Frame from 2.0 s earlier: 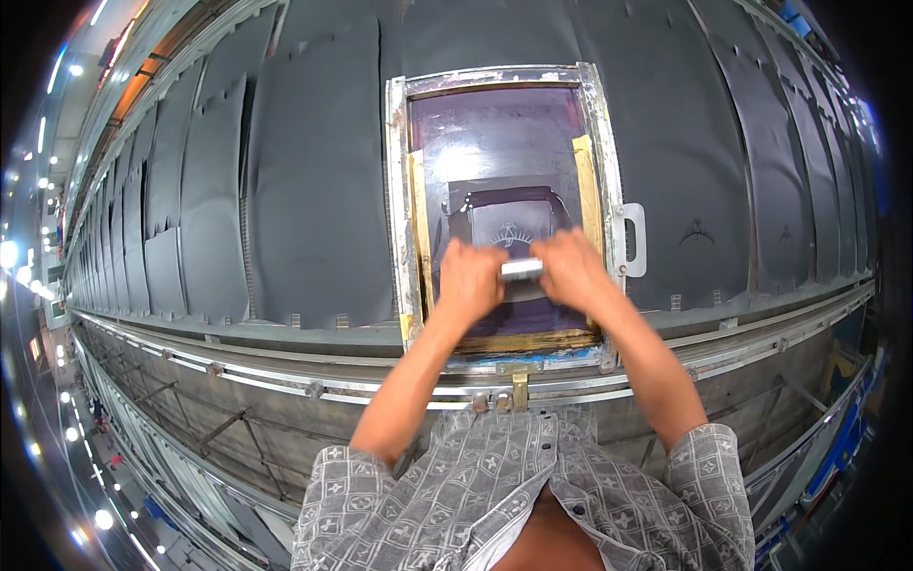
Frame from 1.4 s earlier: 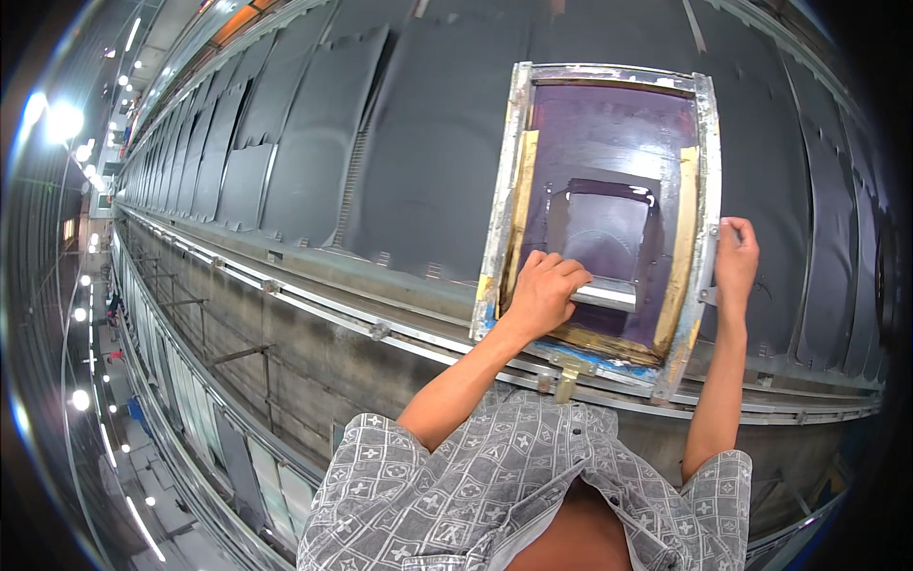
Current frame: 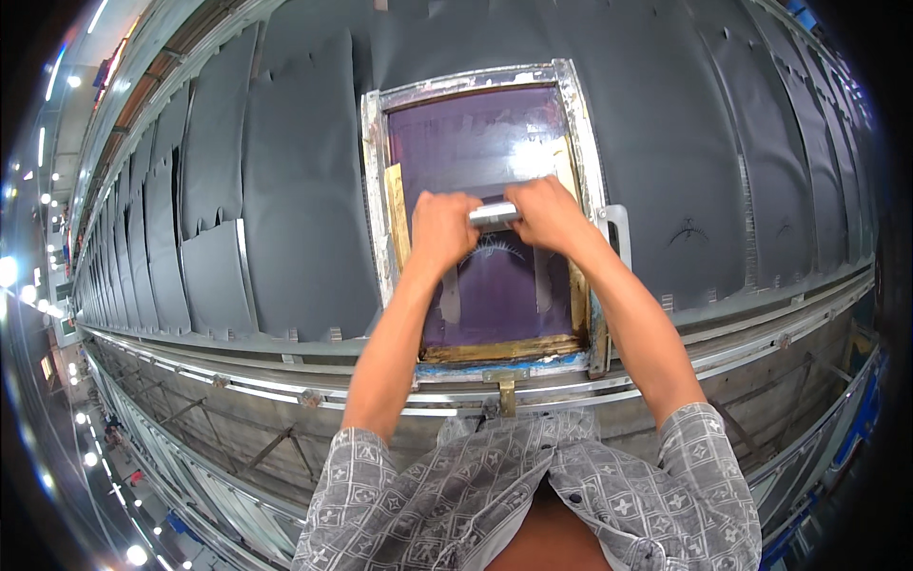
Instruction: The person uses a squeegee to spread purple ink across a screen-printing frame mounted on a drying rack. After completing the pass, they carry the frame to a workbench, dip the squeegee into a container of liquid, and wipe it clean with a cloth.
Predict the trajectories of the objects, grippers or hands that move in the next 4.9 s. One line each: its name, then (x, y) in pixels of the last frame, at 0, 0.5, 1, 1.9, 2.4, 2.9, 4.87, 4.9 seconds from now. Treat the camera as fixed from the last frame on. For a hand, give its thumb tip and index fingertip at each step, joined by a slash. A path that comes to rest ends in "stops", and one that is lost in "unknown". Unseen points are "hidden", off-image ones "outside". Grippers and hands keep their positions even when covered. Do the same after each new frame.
metal screen-printing frame with purple mesh: (486, 217) (486, 217) (490, 226) (335, 241) (227, 274) stops
aluminum-handled squeegee: (492, 214) (495, 198) (501, 312) (320, 359) (308, 255) (321, 316) (220, 290) (218, 282)
left hand: (473, 228)/(476, 218) (474, 213)/(476, 205) (481, 319)/(492, 302) (311, 368)/(313, 356) (296, 261)/(296, 257) (309, 317)/(309, 312) (213, 294)/(214, 289) (212, 286)/(213, 282)
right hand: (515, 225)/(518, 211) (515, 210)/(517, 196) (612, 194)/(621, 196) (405, 229)/(415, 228) (307, 248)/(323, 229) (340, 315)/(336, 306) (246, 260)/(255, 253) (236, 262)/(244, 252)

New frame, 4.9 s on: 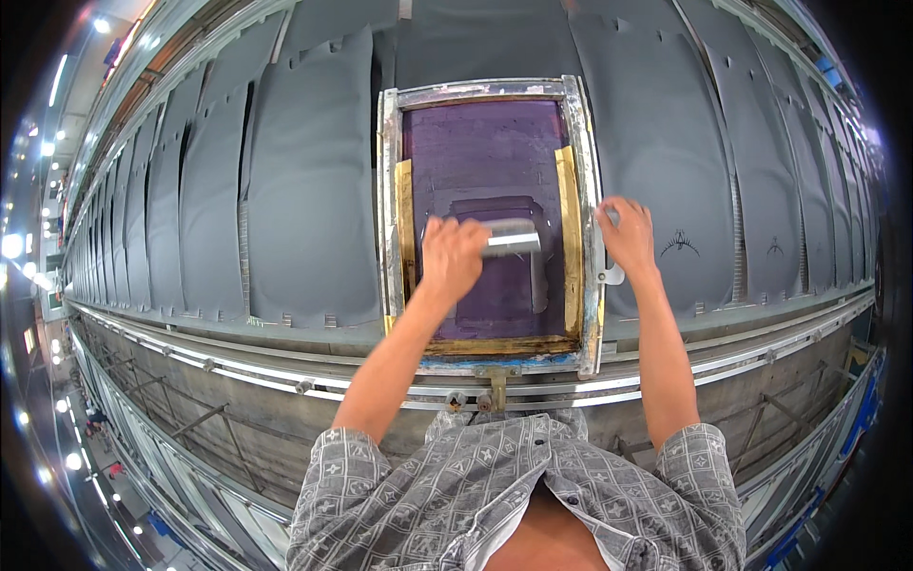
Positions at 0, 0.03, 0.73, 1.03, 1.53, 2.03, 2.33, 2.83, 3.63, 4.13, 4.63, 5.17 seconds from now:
metal screen-printing frame with purple mesh: (491, 226) (491, 226) (491, 226) (491, 226) (495, 223) (328, 224) (338, 237) (317, 236) (317, 236) (330, 236) (232, 247) (224, 249)
aluminum-handled squeegee: (496, 243) (496, 231) (500, 253) (506, 245) (499, 304) (315, 317) (320, 334) (303, 217) (325, 276) (313, 306) (215, 318) (217, 265)
left hand: (468, 249)/(483, 240) (468, 236)/(481, 228) (477, 258)/(481, 254) (482, 251)/(485, 249) (475, 311)/(488, 294) (307, 326)/(307, 314) (307, 339)/(314, 329) (298, 226)/(294, 222) (309, 278)/(310, 274) (299, 312)/(302, 296) (211, 322)/(209, 312) (209, 271)/(211, 265)
right hand: (596, 207)/(603, 201) (591, 205)/(599, 195) (523, 263)/(524, 250) (522, 256)/(527, 243) (616, 201)/(620, 206) (410, 209)/(417, 212) (415, 214)/(425, 218) (311, 225)/(321, 208) (340, 285)/(338, 271) (410, 205)/(419, 210) (268, 231)/(277, 233) (240, 234)/(251, 228)

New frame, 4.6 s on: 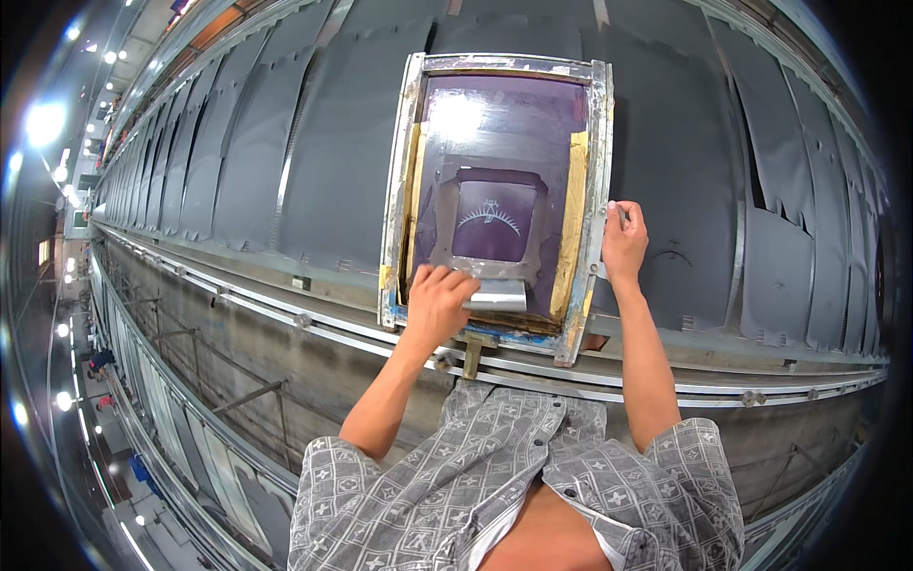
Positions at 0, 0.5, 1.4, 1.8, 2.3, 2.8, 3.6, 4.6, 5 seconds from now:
metal screen-printing frame with purple mesh: (498, 200) (495, 199) (495, 199) (495, 199) (436, 184) (366, 190) (353, 183) (367, 190) (293, 175)
aluminum-handled squeegee: (482, 294) (492, 218) (506, 177) (486, 269) (421, 257) (328, 275) (347, 231) (335, 248) (265, 240)
left hand: (462, 298)/(477, 284) (466, 221)/(479, 214) (488, 190)/(486, 176) (463, 274)/(474, 260) (400, 262)/(409, 246) (321, 278)/(325, 267) (334, 231)/(337, 227) (324, 253)/(330, 237) (255, 249)/(257, 234)
right hand: (610, 205)/(612, 212) (591, 195)/(603, 194) (521, 194)/(524, 185) (564, 208)/(588, 200) (545, 185)/(551, 191) (448, 177)/(457, 184) (361, 234)/(361, 225) (442, 170)/(454, 176) (339, 167)/(346, 168)

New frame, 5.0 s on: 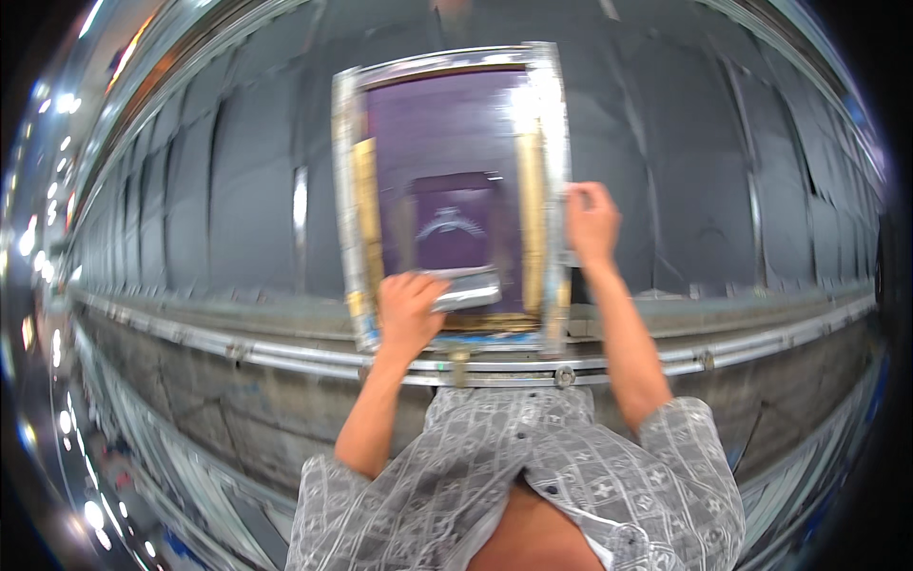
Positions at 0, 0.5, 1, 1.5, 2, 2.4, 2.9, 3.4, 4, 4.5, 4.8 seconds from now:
metal screen-printing frame with purple mesh: (452, 196) (413, 215) (406, 212) (406, 212) (406, 212) (396, 203) (292, 217) (299, 221) (292, 226) stops
aluminum-handled squeegee: (456, 291) (400, 313) (394, 192) (405, 211) (400, 286) (375, 278) (259, 287) (301, 254) (241, 288) (266, 254) (274, 221)
left hand: (433, 308)/(446, 285) (384, 322)/(395, 305) (384, 200)/(384, 194) (390, 217)/(392, 211) (386, 295)/(392, 278) (363, 288)/(364, 271) (249, 290)/(257, 280) (296, 247)/(305, 253) (244, 289)/(245, 290) (259, 255)/(260, 249) (269, 229)/(271, 218)
right hand: (572, 188)/(575, 188) (512, 195)/(519, 195) (405, 198)/(413, 184) (423, 218)/(425, 211) (470, 199)/(485, 188) (485, 165)/(493, 169) (345, 197)/(355, 198) (355, 193)/(366, 191) (350, 194)/(357, 193) (355, 197)/(366, 198) (351, 202)/(369, 196)

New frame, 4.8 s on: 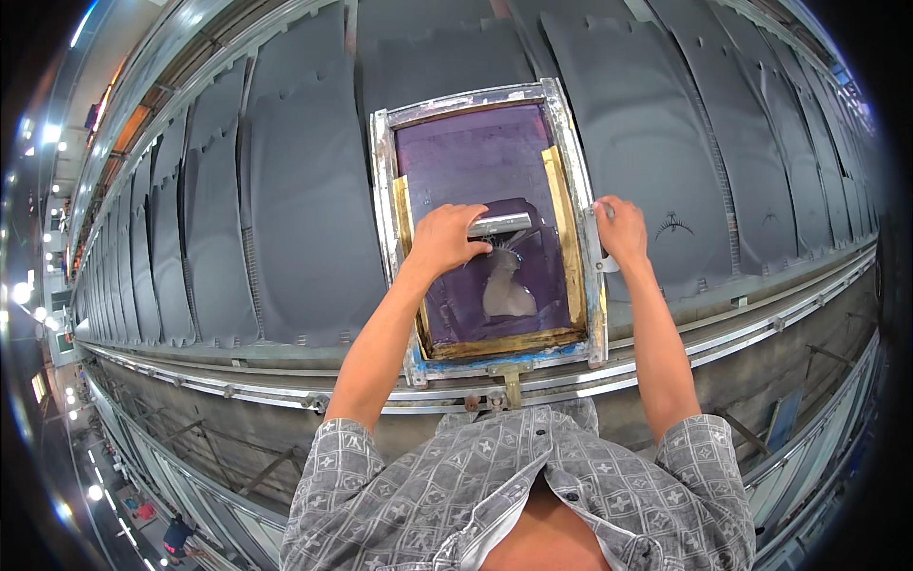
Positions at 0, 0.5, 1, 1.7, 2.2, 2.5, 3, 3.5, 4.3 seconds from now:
metal screen-printing frame with purple mesh: (488, 228) (488, 228) (488, 228) (492, 226) (348, 248) (341, 252) (317, 253) (317, 253) (330, 256)
aluminum-handled squeegee: (488, 227) (502, 277) (493, 205) (504, 298) (343, 328) (340, 357) (319, 254) (333, 318) (333, 320)
left hand: (480, 237)/(482, 224) (476, 279)/(488, 269) (472, 218)/(477, 207) (480, 309)/(490, 289) (332, 338)/(332, 324) (329, 367)/(329, 356) (308, 262)/(308, 253) (319, 317)/(321, 310) (323, 322)/(324, 311)
right hand: (593, 205)/(603, 198) (532, 272)/(527, 264) (523, 211)/(520, 201) (605, 192)/(609, 196) (434, 215)/(440, 219) (417, 218)/(426, 220) (326, 248)/(340, 226) (350, 321)/(344, 308) (416, 218)/(432, 215)

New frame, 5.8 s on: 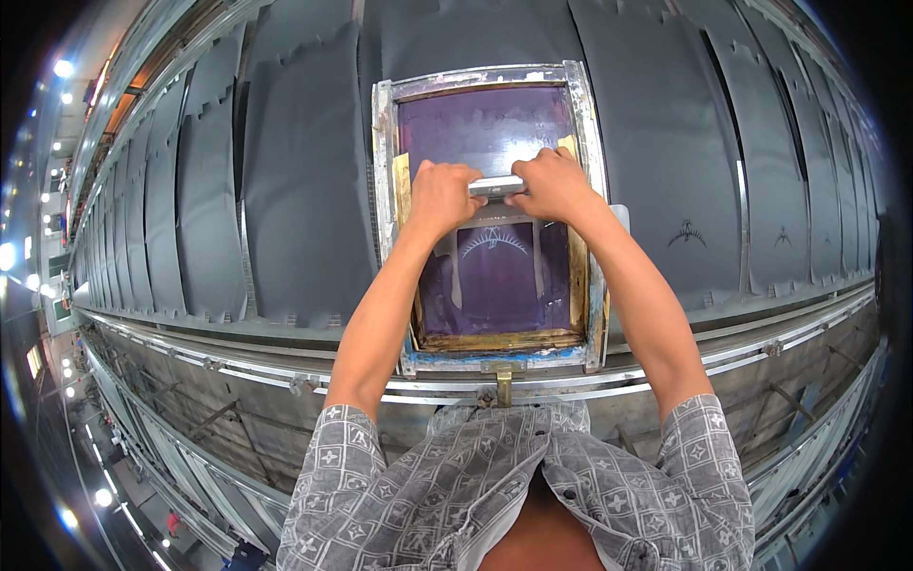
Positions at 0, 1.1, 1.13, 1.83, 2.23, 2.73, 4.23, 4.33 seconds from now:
metal screen-printing frame with purple mesh: (491, 214) (495, 224) (494, 223) (320, 233) (329, 231) (329, 231) (270, 237) (249, 242)
aluminum-handled squeegee: (494, 187) (502, 301) (502, 300) (329, 331) (331, 278) (321, 224) (257, 309) (238, 313)
left hand: (481, 199)/(475, 188) (486, 306)/(495, 287) (485, 308)/(495, 288) (321, 339)/(322, 327) (316, 286)/(322, 275) (314, 237)/(310, 232) (249, 316)/(246, 304) (234, 319)/(231, 309)
right hand: (515, 200)/(526, 185) (612, 196)/(626, 191) (612, 197)/(623, 192) (418, 209)/(428, 207) (414, 206)/(428, 198) (343, 234)/(343, 224) (325, 213)/(336, 214) (298, 222)/(309, 222)

